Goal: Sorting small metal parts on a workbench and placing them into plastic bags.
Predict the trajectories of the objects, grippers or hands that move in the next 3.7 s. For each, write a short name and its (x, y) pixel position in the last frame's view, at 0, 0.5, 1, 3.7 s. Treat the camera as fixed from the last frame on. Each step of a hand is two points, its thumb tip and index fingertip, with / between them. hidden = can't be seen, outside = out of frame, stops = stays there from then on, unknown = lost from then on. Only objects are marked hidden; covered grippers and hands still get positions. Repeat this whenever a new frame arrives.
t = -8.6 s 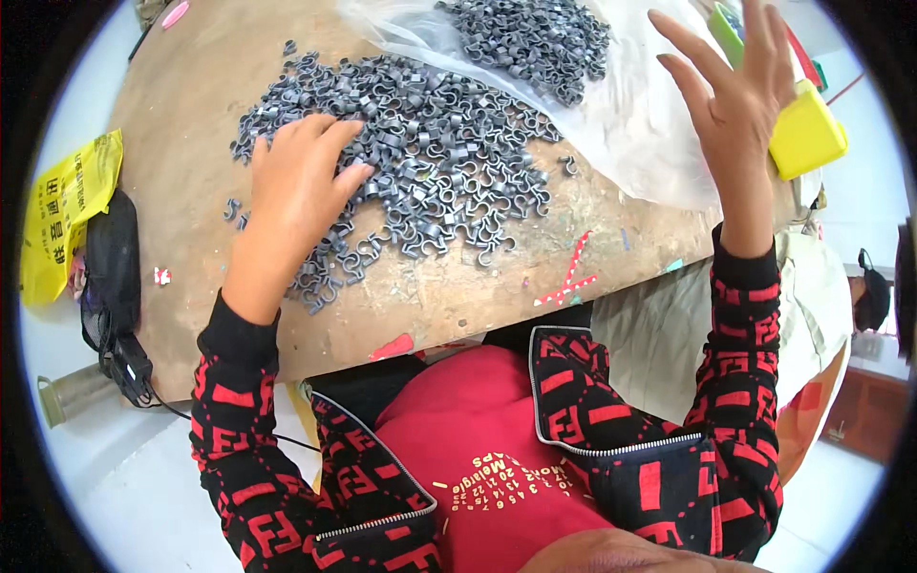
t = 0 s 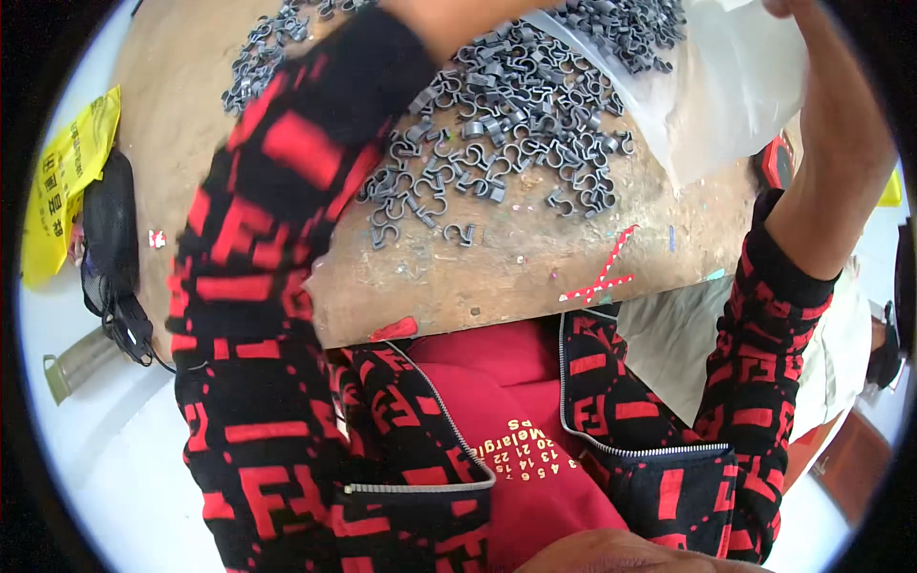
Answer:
clear plastic bag: hidden (681, 73) (699, 102) (697, 99)
pile of grey clips: (494, 122) (494, 122) (488, 134) (475, 90)
left hand: outside (534, 52)/outside (507, 108)/(539, 72) (441, 86)/(452, 61)

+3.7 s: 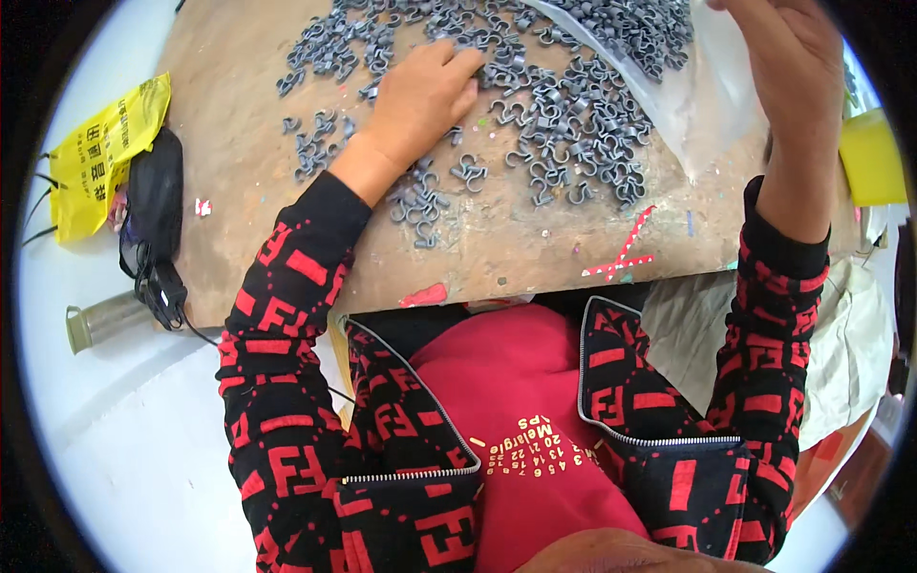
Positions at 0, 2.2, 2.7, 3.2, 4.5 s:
clear plastic bag: (671, 64) (687, 58) (676, 67) (664, 78) (673, 31)
pile of grey clips: (502, 93) (471, 123) (471, 123) (477, 95) (458, 53)
left hand: (470, 85)/(478, 63) outside (447, 161)/(430, 82) (482, 159)/(485, 94) outside

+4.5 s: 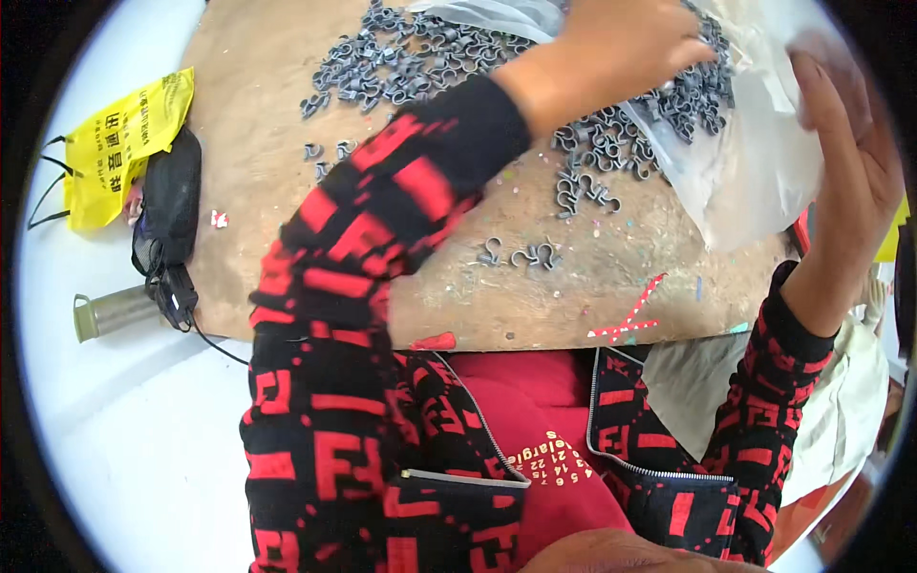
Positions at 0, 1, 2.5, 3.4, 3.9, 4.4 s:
clear plastic bag: (724, 115) (717, 131) (734, 170) (730, 160) (720, 157) (710, 154)
pile of grey clips: (502, 93) (534, 139) (526, 164) (476, 177) stops
left hand: (697, 52)/(683, 27) (526, 122)/(532, 70) (604, 194)/(623, 128) (572, 112)/(574, 85) (639, 72)/(626, 39) (457, 250)/(434, 150)

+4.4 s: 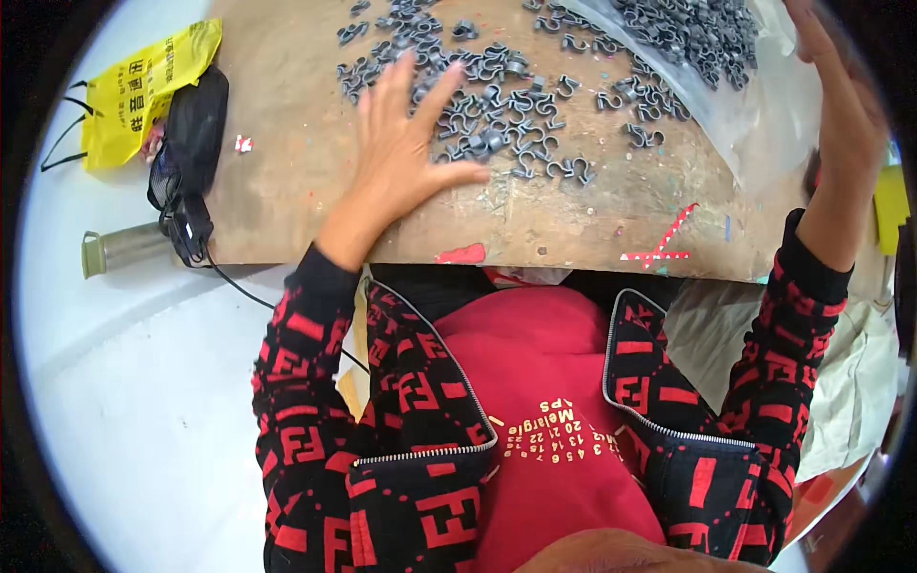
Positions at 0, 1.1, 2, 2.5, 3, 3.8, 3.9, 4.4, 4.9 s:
clear plastic bag: (731, 74) (734, 87) (751, 86) stops
pile of grey clips: (494, 97) (562, 90) (555, 76) (527, 63) (541, 72) (515, 11) (515, 11) (515, 11) (539, 48)
handful of grey clips: hidden hidden hidden hidden hidden (542, 61) (548, 58) (671, 22) hidden
left hand: (485, 174)/(467, 71) (539, 54)/(531, 46) (526, 21)/outside (472, 114)/(461, 37) (480, 129)/(472, 46) (543, 77)/(533, 37) (549, 67)/(538, 31) outside (513, 13)/outside

